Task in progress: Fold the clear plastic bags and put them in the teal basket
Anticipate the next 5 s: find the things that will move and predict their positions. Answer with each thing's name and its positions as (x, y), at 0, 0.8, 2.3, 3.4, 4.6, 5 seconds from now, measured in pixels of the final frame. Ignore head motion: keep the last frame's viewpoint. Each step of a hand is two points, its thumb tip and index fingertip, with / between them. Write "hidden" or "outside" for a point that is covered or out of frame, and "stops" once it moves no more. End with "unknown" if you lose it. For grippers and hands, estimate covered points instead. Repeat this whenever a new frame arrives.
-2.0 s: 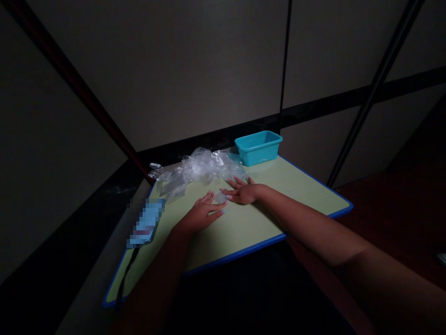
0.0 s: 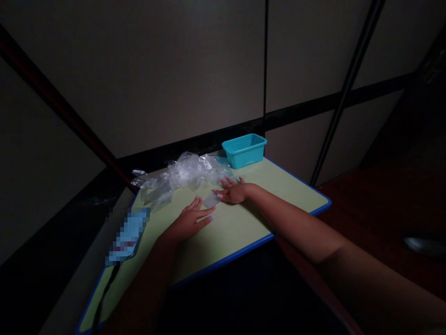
right hand: (218, 199)/(213, 190) (209, 197)/(206, 193) (209, 199)/(208, 184) (218, 188)/(216, 178) (221, 193)/(213, 181) (223, 176)/(217, 177)

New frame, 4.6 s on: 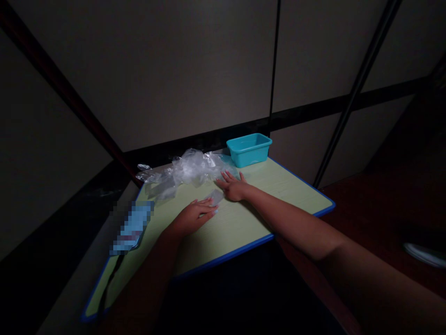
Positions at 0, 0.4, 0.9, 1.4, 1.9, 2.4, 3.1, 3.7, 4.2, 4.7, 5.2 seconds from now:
left hand: (215, 212)/(219, 208) (215, 212)/(220, 205) (215, 213)/(219, 204) (215, 213)/(219, 205) (217, 214)/(220, 206) (218, 214)/(222, 203) (219, 213)/(222, 202) (218, 213)/(222, 203) (219, 213)/(222, 203) (202, 191)/(207, 196) (179, 182)/(197, 190)
right hand: (224, 191)/(216, 179) (227, 173)/(221, 175) (229, 172)/(224, 175) (229, 171)/(225, 174) (227, 171)/(222, 174) (227, 172)/(223, 176) (224, 196)/(226, 195) (223, 199)/(225, 198) (226, 193)/(229, 193) (217, 201)/(208, 192) (217, 191)/(210, 188)

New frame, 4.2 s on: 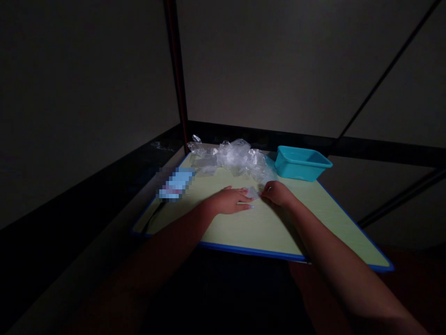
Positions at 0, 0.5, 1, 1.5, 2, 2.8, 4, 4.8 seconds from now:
left hand: (250, 208)/(255, 201) (245, 181)/(245, 188) (228, 164)/(238, 177) (228, 166)/(237, 176) (228, 166)/(238, 178) (236, 170)/(242, 180) (243, 181)/(252, 189) (245, 189)/(250, 186)
right hand: (260, 193)/(264, 195) (250, 197)/(244, 184) (254, 187)/(247, 181) (252, 190)/(251, 187) (250, 193)/(253, 191) (253, 186)/(261, 186) (254, 178)/(260, 183) (253, 181)/(254, 184)

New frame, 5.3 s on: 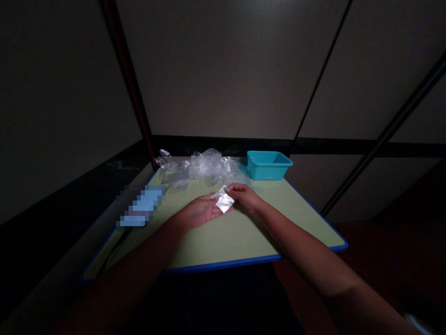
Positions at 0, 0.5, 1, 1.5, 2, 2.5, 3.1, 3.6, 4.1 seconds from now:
small folded clear plastic bag: (224, 201) (226, 199) (227, 201) (241, 198) (281, 189) (280, 192) (297, 185) (292, 184) (258, 175)
teal plastic basket: (268, 166) (268, 166) (268, 166) (268, 166) (268, 166) (267, 164) (251, 154) (208, 203) (224, 206)
left hand: (221, 200)/(227, 196) (224, 202)/(228, 199) (227, 203)/(230, 202) (222, 197)/(226, 202) (235, 171)/(233, 174) (256, 157)/(251, 160) (234, 151)/(230, 154) (182, 204)/(179, 195) (195, 211)/(186, 187)
right hand: (225, 191)/(228, 194) (229, 186)/(233, 192) (228, 183)/(234, 194) (240, 181)/(244, 190) (286, 176)/(283, 184) (286, 177)/(283, 185) (309, 170)/(307, 182) (303, 168)/(303, 182) (259, 148)/(267, 165)

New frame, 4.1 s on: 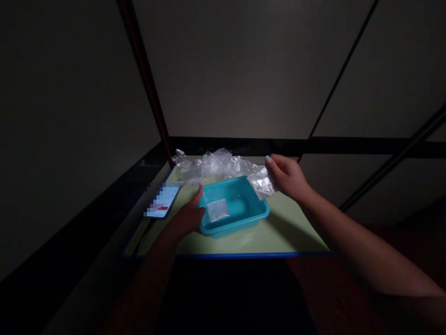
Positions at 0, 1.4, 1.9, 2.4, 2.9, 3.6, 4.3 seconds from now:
small folded clear plastic bag: (263, 183) (224, 216) (221, 214) (221, 212) (221, 212) (220, 215) (222, 211)
teal plastic basket: (232, 207) (238, 214) (238, 213) (238, 212) (239, 212) (240, 213) (241, 208)
left hand: (206, 210)/(199, 187) (203, 220)/(207, 212) (204, 219)/(210, 217) (202, 218)/(211, 217) (203, 219)/(210, 215) (187, 215)/(201, 211) (153, 216)/(178, 202)
right hand: (265, 159)/(272, 173) (229, 211)/(231, 208) (225, 209)/(226, 207) (230, 213)/(228, 212) (229, 211)/(225, 211) (228, 215)/(219, 222) (240, 235)/(239, 229)

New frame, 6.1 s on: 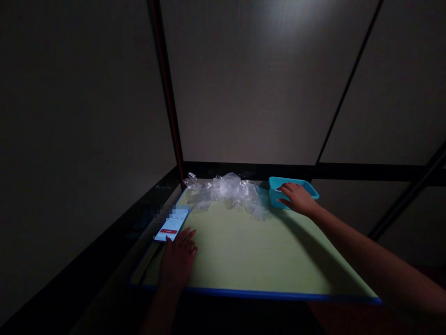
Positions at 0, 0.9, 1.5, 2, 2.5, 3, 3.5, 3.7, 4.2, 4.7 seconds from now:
crumpled clear plastic bag: (256, 205) (252, 202) (256, 204) (253, 212) (244, 222) (245, 230) (242, 229) (245, 228) (245, 227) (241, 231)
left hand: (173, 236)/(188, 229) (182, 234)/(193, 233) (188, 234)/(197, 231) (216, 218)/(217, 219) (234, 206)/(233, 206) (238, 212)/(235, 208) (239, 212)/(238, 209) (239, 211)/(237, 206) (240, 211)/(237, 213) (241, 214)/(233, 218)
right hand: (279, 200)/(278, 192) (251, 206)/(256, 204) (267, 189)/(255, 186) (256, 203)/(246, 201) (250, 210)/(240, 204) (245, 219)/(243, 210) (244, 221)/(247, 218) (246, 217)/(250, 216) (247, 213)/(249, 213) (238, 224)/(245, 220)

